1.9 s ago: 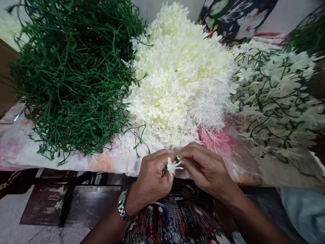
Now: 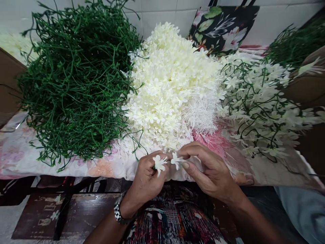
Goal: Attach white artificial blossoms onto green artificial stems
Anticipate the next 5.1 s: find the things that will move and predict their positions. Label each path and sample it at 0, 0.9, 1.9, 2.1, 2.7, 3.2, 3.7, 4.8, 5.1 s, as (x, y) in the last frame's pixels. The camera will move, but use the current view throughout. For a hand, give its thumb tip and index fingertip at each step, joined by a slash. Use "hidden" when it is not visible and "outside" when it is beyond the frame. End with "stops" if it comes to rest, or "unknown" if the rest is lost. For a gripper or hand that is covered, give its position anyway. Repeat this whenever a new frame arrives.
green stem with white blossoms: (167, 162) outside hidden hidden hidden hidden hidden hidden hidden
forked green stem: (137, 144) (137, 144) (137, 145) (138, 144) (135, 154) (171, 150) (157, 161) (163, 157) (172, 167)
left hand: (167, 161)/(167, 174) (150, 160)/(159, 150) (139, 148)/(140, 153) (135, 154)/(139, 162) (128, 162)/(132, 161) (130, 157)/(134, 149) (165, 153)/(177, 157) (167, 148)/(173, 148) (177, 157)/(186, 160)
right hand: (183, 163)/(180, 157) outside (160, 151)/(155, 157) (153, 144)/(149, 147) (152, 146)/(150, 153) (188, 148)/(185, 153) (172, 167)/(166, 172) (201, 146)/(196, 148) (200, 150)/(196, 154)

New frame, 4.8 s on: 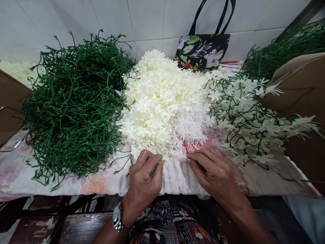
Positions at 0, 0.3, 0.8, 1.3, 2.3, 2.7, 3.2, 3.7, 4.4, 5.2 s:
forked green stem: (154, 171) (161, 181) (154, 177) (151, 176) (148, 172) (146, 175) (148, 179) (147, 182) (149, 187) (150, 184)
white artificial blossom: hidden (174, 174) (168, 174) (169, 182) (164, 177) (164, 178) (165, 184) (165, 180) (164, 180) (169, 177)
left hand: (158, 161)/(164, 161) (167, 171)/(176, 173) (163, 170)/(171, 174) (170, 181)/(169, 182) (164, 174)/(164, 172) (168, 180)/(164, 175) (171, 186)/(169, 185) (165, 180)/(167, 184) (162, 179)/(166, 186) (160, 179)/(168, 179)
right hand: (192, 158)/(187, 160) (190, 162)/(187, 166) (192, 161)/(186, 163) (175, 178)/(167, 174) (171, 176)/(166, 177) (172, 180)/(165, 181) (173, 183)/(167, 185) (173, 183)/(167, 183) (170, 181)/(166, 184) (172, 174)/(170, 177)

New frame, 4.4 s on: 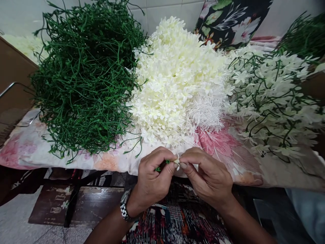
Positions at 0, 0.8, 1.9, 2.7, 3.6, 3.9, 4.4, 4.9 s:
forked green stem: (161, 166) (162, 164) (170, 168) (168, 165) (165, 165) (166, 165) (165, 164) (165, 160)
white artificial blossom: (177, 162) (182, 159) (179, 160) (174, 156) (176, 160) (176, 160) (173, 158) (176, 158)
left hand: (174, 161)/(179, 167) (172, 160)/(182, 161) (170, 163)/(173, 176) (167, 162)/(166, 173) (169, 160)/(175, 169) (169, 161)/(174, 170) (165, 160)/(169, 170) (167, 160)/(176, 153)
right hand: (183, 163)/(179, 165) (185, 157)/(183, 160) (185, 158)/(180, 164) (176, 155)/(175, 161) (181, 161)/(178, 162) (181, 161)/(177, 165) (176, 158)/(173, 159) (180, 158)/(178, 162)

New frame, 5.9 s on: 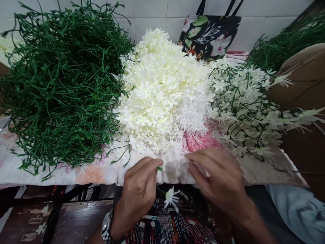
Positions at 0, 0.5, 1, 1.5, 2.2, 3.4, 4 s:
forked green stem: (160, 180) (149, 163) (156, 162) (155, 168) (158, 177) (154, 172) (153, 175)
white artificial blossom: (171, 198) (145, 199) (160, 189) (156, 204) (159, 209) (154, 211) (152, 213)
white artificial blossom: hidden hidden hidden (168, 157) (170, 162) (170, 163) (170, 168)
left hand: (155, 168)/(166, 165) (149, 156)/(158, 158) (158, 152)/(162, 161) (163, 159)/(167, 166) (163, 164)/(171, 171) (166, 163)/(171, 171) (166, 166)/(170, 169)
right hand: (188, 163)/(185, 161) (191, 155)/(191, 161) (194, 157)/(194, 162) (194, 155)/(191, 160) (184, 160)/(183, 170) (177, 162)/(173, 164) (176, 167)/(173, 168)

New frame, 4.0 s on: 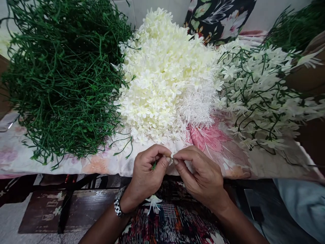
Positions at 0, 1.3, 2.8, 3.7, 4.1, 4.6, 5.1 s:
forked green stem: (154, 166) (162, 162) (166, 157) (165, 156) (167, 157) (167, 155) (164, 155)
white artificial blossom: (153, 202) (157, 205) (156, 197) (160, 197) (161, 198) (160, 197) (159, 196)
white artificial blossom: (171, 160) (175, 170) (174, 156) (172, 155) (173, 157) (172, 154) (168, 154)
right hand: (178, 159)/(175, 160) (178, 167)/(175, 171) (175, 153)/(174, 158) (173, 158)/(173, 146) (180, 158)/(176, 160) (176, 152)/(175, 157) (173, 151)/(171, 158)

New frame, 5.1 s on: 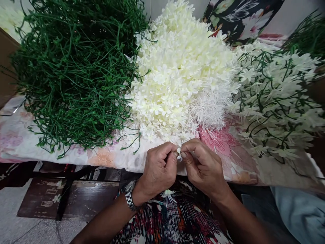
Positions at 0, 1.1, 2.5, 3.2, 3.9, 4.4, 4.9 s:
forked green stem: (174, 154) (182, 152) hidden hidden hidden hidden hidden
forked green stem: (132, 140) (132, 140) (136, 137) (160, 150) (190, 145) (166, 138) (169, 136)
white artificial blossom: (169, 194) (175, 197) hidden hidden hidden hidden hidden
white artificial blossom: (179, 153) (188, 153) hidden hidden hidden hidden hidden
white artificial blossom: hidden hidden hidden hidden hidden (191, 138) (192, 145)
left hand: (175, 152)/(178, 161) (178, 153)/(185, 158) (132, 144)/(140, 146) (168, 166)/(173, 149) (177, 142)/(185, 143) (189, 139)/(189, 137) (197, 144)/(188, 141)
right hand: (184, 151)/(183, 158) (195, 153)/(192, 156) (234, 153)/(229, 147) (176, 154)/(175, 164) (197, 138)/(193, 143) (208, 140)/(205, 142) (211, 152)/(203, 150)

